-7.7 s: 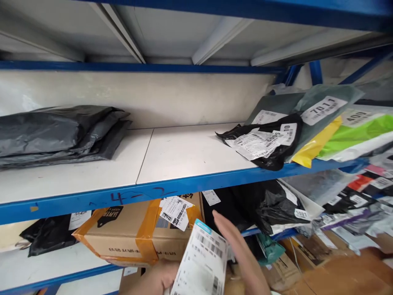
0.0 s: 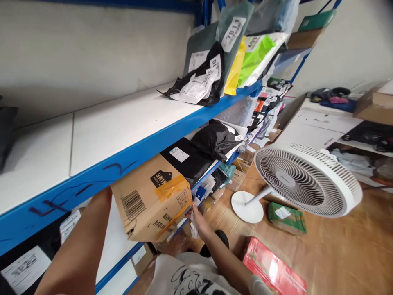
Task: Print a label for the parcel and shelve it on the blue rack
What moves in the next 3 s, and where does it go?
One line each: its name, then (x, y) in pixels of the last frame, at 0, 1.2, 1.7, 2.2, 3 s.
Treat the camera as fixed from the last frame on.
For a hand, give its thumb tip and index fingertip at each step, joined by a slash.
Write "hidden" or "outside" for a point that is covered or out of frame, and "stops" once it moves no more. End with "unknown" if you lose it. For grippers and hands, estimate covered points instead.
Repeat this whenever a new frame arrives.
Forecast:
white label backing paper: (193, 223) hidden hidden hidden (255, 214)
cardboard box with orange tape: (154, 199) (162, 200) (162, 203) (163, 206) hidden
large black mailer bag: (187, 160) (187, 160) (187, 160) (188, 162) (224, 172)

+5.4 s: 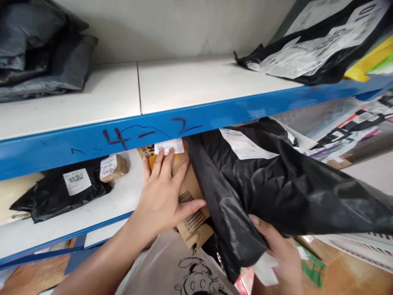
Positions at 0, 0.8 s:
left hand: (203, 202)/(188, 161) (156, 147)/(155, 146)

